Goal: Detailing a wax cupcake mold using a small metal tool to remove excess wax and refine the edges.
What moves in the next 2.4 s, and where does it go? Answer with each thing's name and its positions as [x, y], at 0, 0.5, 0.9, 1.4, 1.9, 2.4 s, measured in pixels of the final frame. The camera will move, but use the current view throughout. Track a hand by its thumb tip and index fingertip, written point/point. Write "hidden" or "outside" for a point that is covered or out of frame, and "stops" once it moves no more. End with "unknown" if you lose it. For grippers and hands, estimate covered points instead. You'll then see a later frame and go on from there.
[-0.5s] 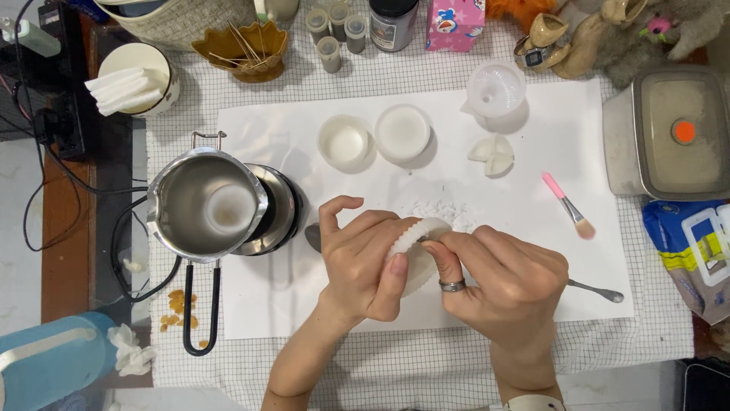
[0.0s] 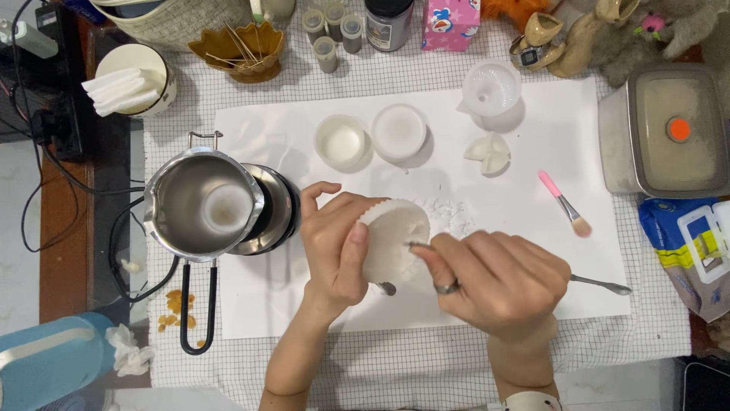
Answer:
white fluted wax cupcake mold: [395, 239] [401, 245] [396, 248] [398, 251] [401, 251] [407, 255]
thin metal sculpting tool: [578, 279] [571, 273] [569, 274] [568, 278] [564, 284] [565, 285]
left hand: [359, 224]/[391, 217] [378, 246]/[407, 223] [368, 253]/[398, 225] [377, 256]/[402, 228] [378, 253]/[402, 228] [382, 261]/[408, 235]
right hand: [417, 245]/[439, 246] [424, 229]/[443, 241] [423, 231]/[442, 240] [424, 236]/[446, 243] [423, 236]/[444, 246] [423, 242]/[440, 247]

